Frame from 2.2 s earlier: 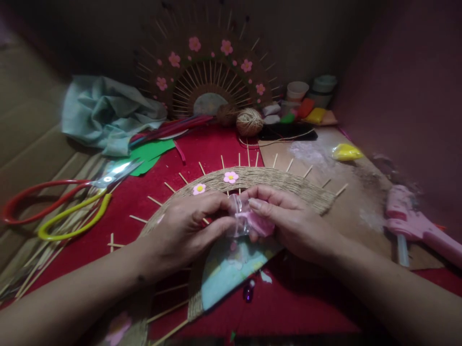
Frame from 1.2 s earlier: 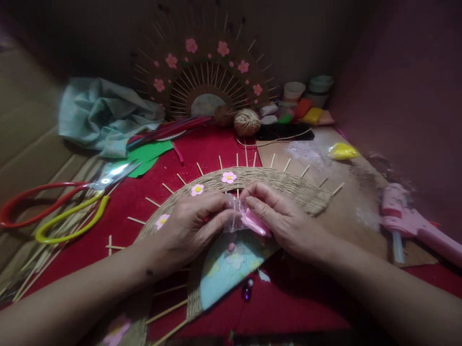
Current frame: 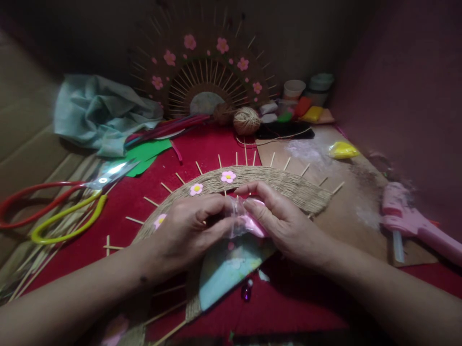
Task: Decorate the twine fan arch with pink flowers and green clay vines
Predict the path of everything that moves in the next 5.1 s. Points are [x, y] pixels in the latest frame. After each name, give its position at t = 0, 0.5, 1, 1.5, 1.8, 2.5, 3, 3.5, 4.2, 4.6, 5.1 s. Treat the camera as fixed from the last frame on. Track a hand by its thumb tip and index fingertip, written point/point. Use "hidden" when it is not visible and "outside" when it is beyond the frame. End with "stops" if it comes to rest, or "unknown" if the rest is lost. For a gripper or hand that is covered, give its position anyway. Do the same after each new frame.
clear bag of pink clay: [249, 219] [254, 218] [261, 197] [264, 196] [265, 195] stops
small pink clay ball: hidden [225, 206] [214, 190] hidden hidden hidden hidden hidden hidden hidden [248, 242]
left hand: [238, 223]/[243, 222] [231, 218]/[225, 227] [216, 188]/[214, 195] [215, 180]/[215, 186] [216, 185]/[216, 183] [209, 181]/[209, 192] [232, 230]/[233, 234] [241, 243]/[252, 237] [235, 234]/[248, 233] [236, 238]/[245, 244] [232, 235]/[246, 239]
right hand: [244, 202]/[237, 198] [241, 209]/[235, 190] [255, 188]/[249, 178] [256, 187]/[251, 178] [257, 186]/[253, 178] [258, 186]/[254, 178] [264, 180]/[258, 173] [264, 180]/[259, 173] [262, 182]/[256, 175] stops

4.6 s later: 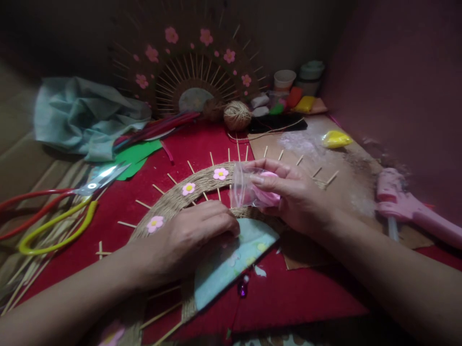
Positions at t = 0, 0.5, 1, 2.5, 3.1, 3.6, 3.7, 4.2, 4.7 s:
clear bag of pink clay: [258, 187] [258, 189] [246, 197] [237, 201] [233, 204] [234, 203] [234, 203] [236, 203] [237, 203]
left hand: [229, 236]/[239, 241] [224, 233]/[239, 236] [217, 202]/[224, 194] [216, 206]/[222, 209] [214, 199]/[222, 210] [224, 207]/[235, 198] [225, 208]/[237, 198] [233, 210]/[240, 201] [230, 215]/[235, 207]
right hand: [249, 177]/[245, 170] [249, 179]/[247, 173] [243, 184]/[237, 182] [237, 189]/[223, 183] [234, 192]/[230, 194] [234, 190]/[238, 193] stops

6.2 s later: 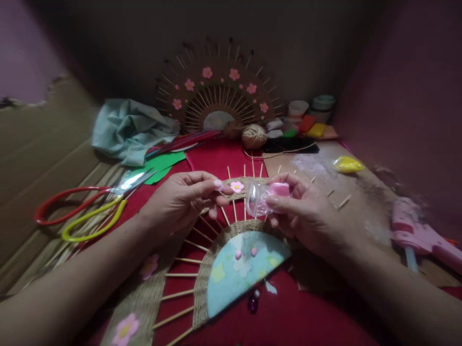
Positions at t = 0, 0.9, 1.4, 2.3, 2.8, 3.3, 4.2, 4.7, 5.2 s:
clear bag of pink clay: [270, 196] [289, 180] [288, 182] [293, 179] [291, 180] [290, 181] [287, 184] [274, 195] [258, 207]
small pink clay ball: [218, 185] hidden hidden [217, 228] [215, 248] hidden hidden [227, 272] [227, 272]
left hand: [222, 184]/[225, 188] [218, 191]/[219, 187] [219, 199]/[225, 195] [224, 245]/[222, 234] [223, 263]/[228, 267] [227, 268]/[225, 270] [230, 274]/[237, 284] [233, 228]/[234, 231] [234, 212]/[237, 211]
right hand: [264, 198]/[273, 186] [281, 184]/[295, 172] [279, 185]/[295, 175] [284, 183]/[297, 170] [283, 185]/[296, 172] [281, 185]/[294, 172] [280, 187]/[291, 174] [272, 195]/[279, 183] [259, 207]/[261, 196]

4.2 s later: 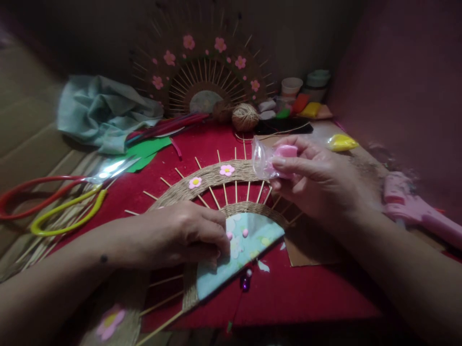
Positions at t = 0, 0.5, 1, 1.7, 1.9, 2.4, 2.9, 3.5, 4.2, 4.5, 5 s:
clear bag of pink clay: [278, 159] [264, 171] [248, 185] [242, 191] [241, 191] [238, 195] [236, 199] [240, 194] [240, 195] [242, 199] [263, 169]
left hand: [219, 257]/[227, 266] [220, 209]/[221, 211] [221, 193]/[225, 192] [223, 204]/[227, 207] [228, 202]/[224, 205] [228, 201]/[234, 202] [225, 198]/[229, 201] [226, 205]/[236, 200] [226, 203]/[234, 202] [230, 210]/[230, 210] [203, 163]/[202, 170]
right hand: [269, 162]/[283, 148] [261, 171]/[269, 159] [247, 184]/[250, 174] [237, 190]/[242, 181] [239, 188]/[239, 179] [237, 190]/[237, 185] [235, 198]/[241, 189] [239, 188]/[241, 180] [236, 195]/[244, 187] [228, 206]/[242, 193] [258, 171]/[267, 160]

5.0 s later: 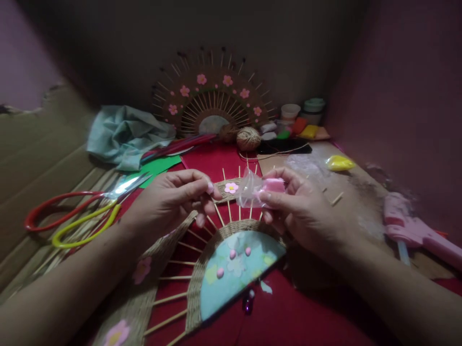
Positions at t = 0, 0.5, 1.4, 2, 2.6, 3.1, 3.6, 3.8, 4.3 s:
clear bag of pink clay: [264, 190] [276, 179] [278, 176] [278, 176] [278, 175] [278, 177] [277, 178] [277, 179] [260, 195]
small pink clay ball: [209, 187] [207, 186] hidden hidden [207, 198] [233, 252] [235, 256] [236, 258] [237, 262]
left hand: [211, 185]/[211, 191] [215, 193]/[207, 187] [208, 183]/[203, 188] [205, 188]/[202, 187] [212, 201]/[219, 204] [232, 255]/[240, 254] [238, 259]/[249, 269] [239, 262]/[252, 267] [221, 202]/[224, 194]
right hand: [260, 192]/[268, 181] [267, 183]/[280, 171] [271, 180]/[284, 168] [272, 180]/[283, 169] [271, 181]/[283, 169] [271, 182]/[282, 170] [268, 182]/[281, 170] [268, 182]/[280, 171] [255, 197]/[263, 186]

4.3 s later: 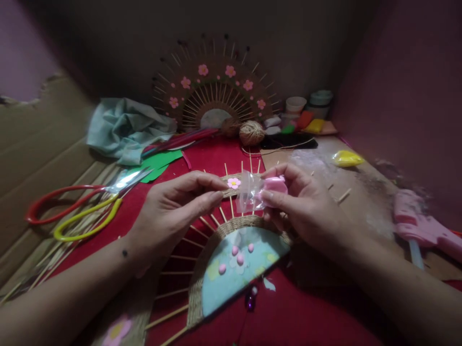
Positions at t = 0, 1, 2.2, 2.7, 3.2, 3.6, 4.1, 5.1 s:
clear bag of pink clay: [264, 190] [249, 209] [246, 216] [247, 214] [259, 199] [268, 187] [270, 186] [278, 177]
small pink clay piece: hidden hidden hidden hidden [213, 203] [217, 192] hidden hidden
left hand: [223, 197]/[227, 189] [238, 218]/[230, 226] [240, 228]/[252, 215] [237, 226]/[246, 217] [220, 209]/[215, 211] [220, 193]/[216, 197] [218, 185]/[219, 186] [217, 185]/[214, 185]
right hand: [259, 192]/[268, 181] [249, 201]/[248, 201] [244, 206]/[250, 205] [241, 213]/[247, 202] [249, 206]/[254, 187] [261, 191]/[266, 177] [263, 190]/[270, 175] [270, 177]/[275, 164]

